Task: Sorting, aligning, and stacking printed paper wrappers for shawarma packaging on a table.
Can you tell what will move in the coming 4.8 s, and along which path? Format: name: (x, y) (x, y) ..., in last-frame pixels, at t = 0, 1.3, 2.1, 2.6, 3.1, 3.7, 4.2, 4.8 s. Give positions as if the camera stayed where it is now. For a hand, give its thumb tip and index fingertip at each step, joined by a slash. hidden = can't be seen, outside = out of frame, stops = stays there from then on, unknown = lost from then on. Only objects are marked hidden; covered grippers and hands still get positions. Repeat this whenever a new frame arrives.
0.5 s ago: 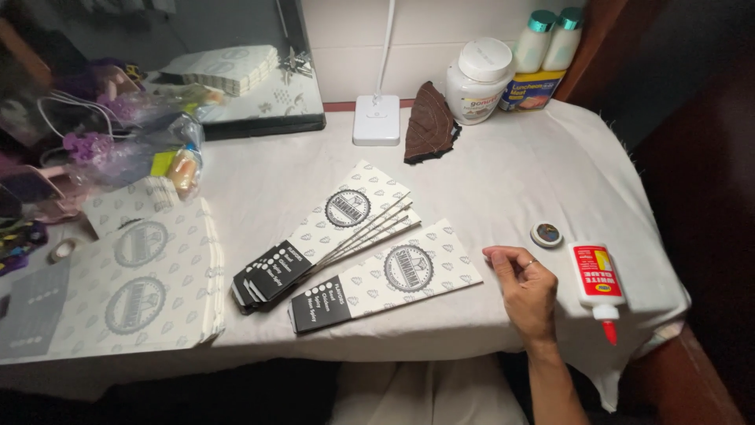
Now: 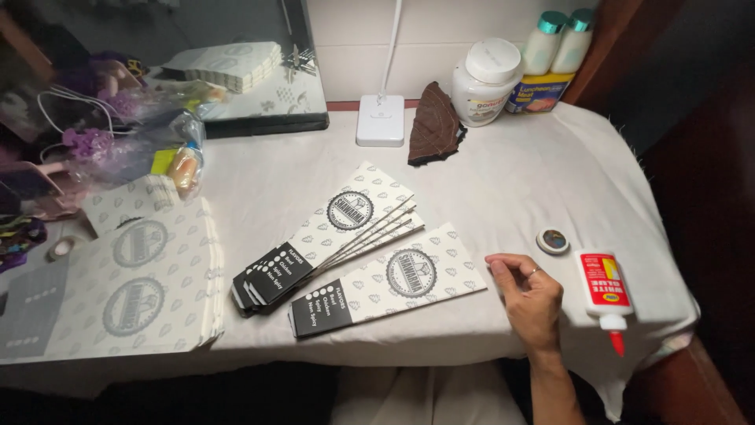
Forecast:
thin folded shawarma paper wrapper: (394, 280) (420, 275) (440, 294) (443, 294) (439, 295) (414, 280) (427, 284) (413, 288)
stiff black-and-white shawarma sleeve: hidden (442, 297) (440, 328) (446, 323) (444, 324) (450, 332) (591, 311) (543, 312)
left hand: (415, 423)/(419, 419) (395, 295)/(394, 290) (424, 313)/(411, 322) (423, 318)/(414, 314) (429, 320)/(412, 317) (391, 286)/(393, 246) (406, 266)/(405, 273) (421, 320)/(425, 333)
right hand: (495, 260)/(490, 258) (519, 258)/(507, 256) (471, 312)/(461, 300) (471, 315)/(475, 313) (455, 308)/(464, 299) (516, 355)/(498, 350) (745, 295)/(741, 331) (676, 296)/(689, 312)

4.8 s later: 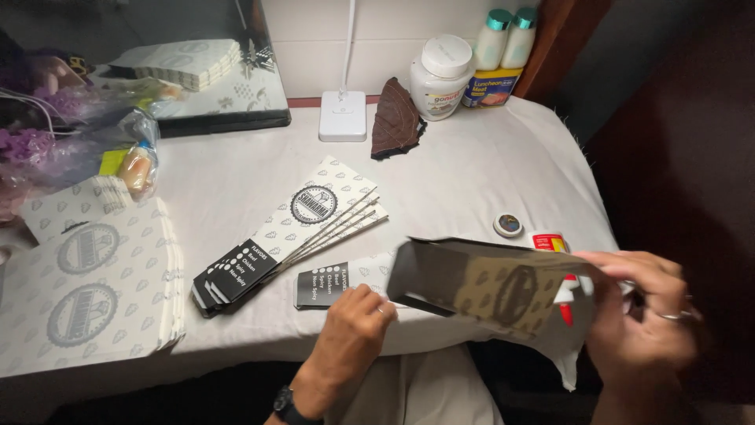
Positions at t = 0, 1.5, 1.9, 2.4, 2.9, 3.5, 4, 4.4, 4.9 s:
thin folded shawarma paper wrapper: (375, 275) (392, 275) stops
stiff black-and-white shawarma sleeve: (493, 287) (400, 359) (396, 368) (401, 365) (509, 372) (530, 396) (540, 400) stops
left hand: (383, 305)/(388, 316) (393, 395)/(382, 325) (363, 409)/(365, 337) (370, 374)/(373, 334) (472, 371)/(502, 341) (507, 399)/(529, 371) (528, 413)/(522, 373) stops
right hand: (597, 259)/(608, 272) (456, 309)/(458, 302) (451, 323)/(449, 311) (453, 328)/(453, 319) (601, 381)/(596, 355) (597, 404)/(604, 392) (598, 404)/(601, 392) (595, 404)/(604, 388) (596, 396)/(606, 381)

